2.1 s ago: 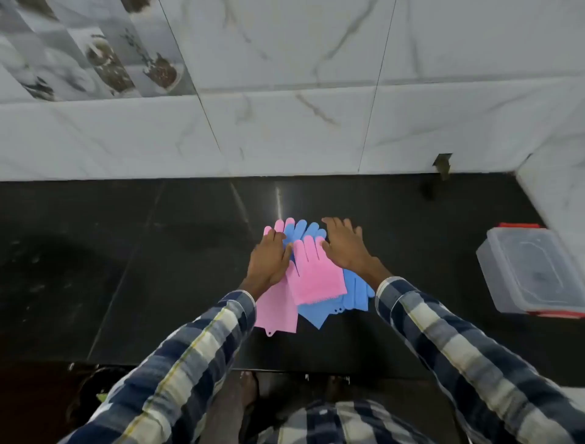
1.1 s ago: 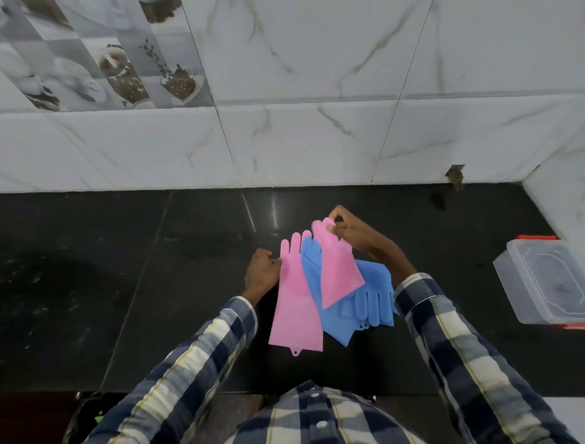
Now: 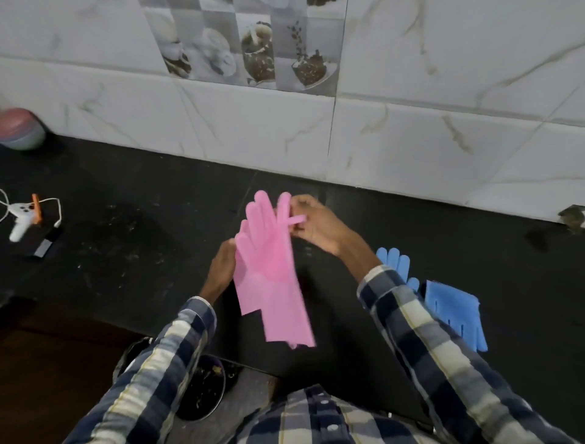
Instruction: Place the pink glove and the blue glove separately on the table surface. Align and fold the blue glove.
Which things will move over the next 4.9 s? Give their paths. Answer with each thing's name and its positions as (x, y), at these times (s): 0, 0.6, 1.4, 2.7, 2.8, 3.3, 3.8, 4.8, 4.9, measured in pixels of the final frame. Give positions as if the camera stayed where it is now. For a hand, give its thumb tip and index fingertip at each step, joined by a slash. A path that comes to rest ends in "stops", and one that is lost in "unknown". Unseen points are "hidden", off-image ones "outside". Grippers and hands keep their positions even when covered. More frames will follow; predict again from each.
pink rubber glove: (249, 284) (281, 291) stops
pink rubber glove: (277, 270) (251, 279) stops
blue rubber glove: (397, 270) (397, 270) (449, 321) (448, 306) stops
blue rubber glove: (455, 313) (455, 313) (487, 318) (519, 323) (519, 323) (509, 324) (531, 331) (413, 271) (397, 277)
left hand: (237, 241)/(245, 247) (309, 265)/(307, 247) (418, 286)/(406, 275) (417, 296)/(406, 286) (418, 303)/(408, 289) (421, 296)/(417, 281) (470, 315)/(463, 305) (413, 254)/(413, 245) (388, 257)/(384, 248)
right hand: (287, 205)/(288, 205) (370, 268)/(363, 267) (499, 327)/(496, 307) (468, 336)/(468, 330) (487, 337)/(480, 330) (503, 331)/(531, 316) (541, 299)/(548, 312) (432, 271)/(418, 277) (414, 283)/(412, 293)

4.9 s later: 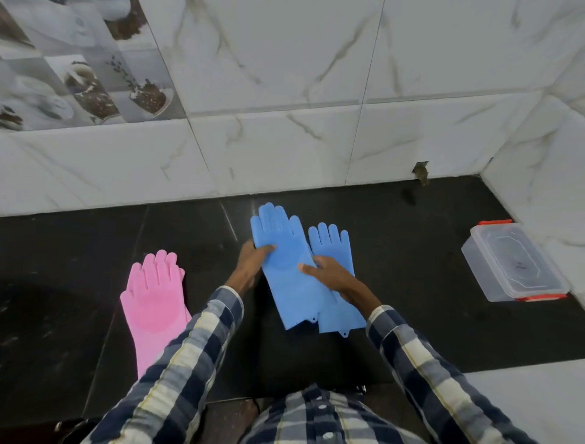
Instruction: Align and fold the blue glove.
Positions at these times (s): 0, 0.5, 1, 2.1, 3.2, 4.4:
blue rubber glove: (335, 275) (335, 275) (335, 275) (313, 276) (270, 281) (273, 283)
blue rubber glove: (289, 265) (277, 283) (279, 286) (277, 286) (261, 319) (281, 338)
left hand: (276, 250)/(274, 242) (262, 283)/(252, 268) (273, 284)/(254, 262) (255, 278)/(249, 272) (252, 270)/(249, 264) (261, 263)/(251, 253)
right hand: (300, 266)/(304, 276) (304, 317)/(308, 322) (312, 296)/(316, 301) (317, 257)/(323, 259) (294, 276)/(301, 279) (292, 287)/(299, 292)

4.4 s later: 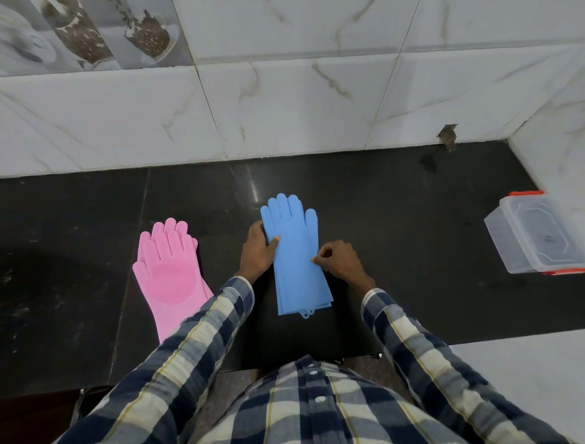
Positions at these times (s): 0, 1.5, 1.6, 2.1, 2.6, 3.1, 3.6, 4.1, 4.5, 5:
blue rubber glove: (296, 255) (296, 256) (296, 256) (295, 255) (295, 254) (296, 248) (292, 237) (290, 230) stops
blue rubber glove: (303, 309) hidden hidden hidden hidden hidden (289, 259) (290, 242) (288, 236) (289, 237)
left hand: (281, 234)/(269, 223) (289, 255)/(270, 227) (289, 254)/(270, 227) (273, 237)/(268, 221) (287, 270)/(273, 284) (286, 268)/(275, 263) (275, 274)/(279, 263) (274, 242)/(266, 247) (276, 235)/(261, 236) (279, 230)/(262, 223)
right hand: (313, 259)/(320, 263) (319, 278)/(325, 279) (316, 279)/(326, 279) (317, 227)/(321, 227) (329, 263)/(319, 252) (330, 291)/(312, 262) (310, 249)/(300, 256) (306, 235)/(311, 222) (306, 226)/(321, 223) (324, 227)/(333, 227)

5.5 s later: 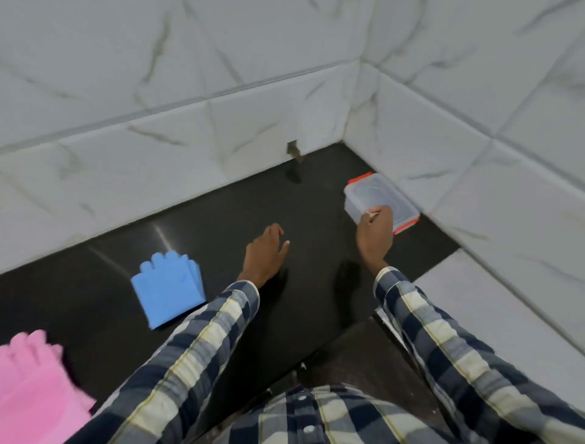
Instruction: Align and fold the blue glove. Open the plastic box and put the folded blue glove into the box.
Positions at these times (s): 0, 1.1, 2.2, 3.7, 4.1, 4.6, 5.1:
clear plastic box with red clips: (377, 207) (254, 268) (269, 270) (277, 250) stops
clear plastic lid: (383, 200) (251, 260) (263, 265) (327, 225) stops
left hand: (289, 239)/(281, 233) (213, 262)/(214, 275) (209, 257)/(224, 265) (261, 249)/(247, 243) (252, 247)/(234, 240) (160, 296)/(149, 291) (143, 295)/(136, 300)
right hand: (372, 215)/(371, 216) (284, 233)/(284, 234) (253, 292)/(248, 242) (352, 217)/(347, 211) (332, 204)/(322, 202) (210, 254)/(206, 254) (174, 283)/(197, 273)

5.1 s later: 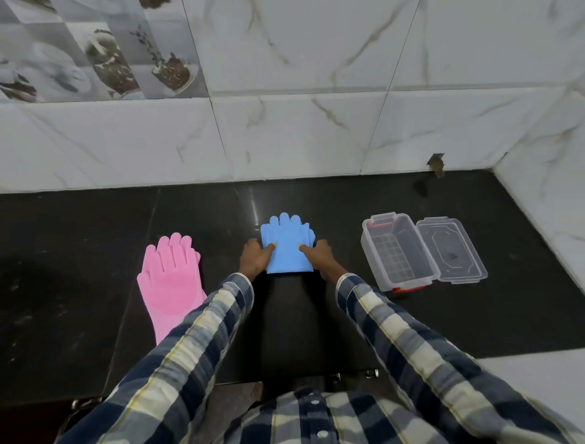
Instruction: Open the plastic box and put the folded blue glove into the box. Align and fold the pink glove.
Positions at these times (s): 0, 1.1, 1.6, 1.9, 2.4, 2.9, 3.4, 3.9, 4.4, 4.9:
pink rubber glove: (202, 293) (202, 293) (202, 293) (202, 293) (202, 293) (202, 293) (202, 293) (202, 293) (202, 293) (151, 281)
pink rubber glove: (173, 291) (173, 291) (173, 291) (173, 291) (173, 291) (173, 291) (173, 291) (173, 291) (179, 301) (202, 292)
blue rubber glove: (287, 245) (384, 220) (398, 247) (397, 247) (396, 258) (391, 255) (410, 258) stops
blue rubber glove: (287, 253) (388, 228) (401, 258) (399, 256) (399, 266) (392, 262) (414, 263) stops
left hand: (274, 242)/(264, 245) (375, 218)/(354, 204) (395, 248)/(391, 210) (396, 254)/(387, 219) (397, 253)/(386, 235) (393, 251)/(386, 222) (367, 231)/(360, 212) (235, 266)/(231, 250) (150, 294)/(139, 299) (170, 267)/(169, 269)
right hand: (300, 244)/(315, 244) (407, 222)/(410, 213) (420, 248)/(419, 233) (412, 239)/(420, 228) (410, 255)/(418, 230) (393, 269)/(400, 241) (372, 237)/(370, 223) (269, 264)/(263, 253) (193, 286)/(202, 278) (212, 267)/(216, 267)

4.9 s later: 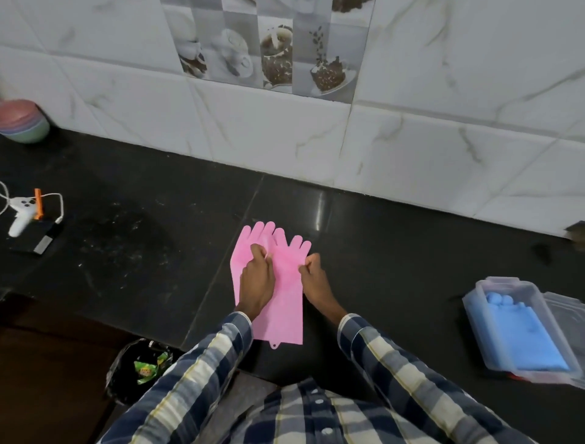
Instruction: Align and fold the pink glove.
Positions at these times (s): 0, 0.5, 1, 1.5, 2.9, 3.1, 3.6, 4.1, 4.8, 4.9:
pink rubber glove: (243, 261) (246, 276) (246, 276) (246, 276) (331, 286) (335, 288) (337, 289) (337, 291) (314, 313) (314, 314)
pink rubber glove: (285, 288) (396, 289) (397, 303) (398, 297) (398, 297) (398, 297) (394, 301) (392, 301) (338, 288) (337, 289)
left hand: (266, 255)/(264, 256) (377, 259)/(377, 243) (379, 286)/(371, 268) (274, 260)/(262, 248) (323, 270)/(320, 257) (328, 274)/(317, 261) (323, 272)/(312, 258) (319, 278)/(313, 259) (314, 259)/(312, 259) (316, 263)/(312, 258)
right hand: (303, 268)/(307, 270) (425, 272)/(426, 274) (417, 313)/(435, 304) (343, 288)/(345, 295) (353, 291)/(363, 286) (354, 298)/(360, 296) (416, 299)/(437, 297) (416, 293)/(419, 296) (317, 279)/(326, 270) (328, 282)/(334, 273)

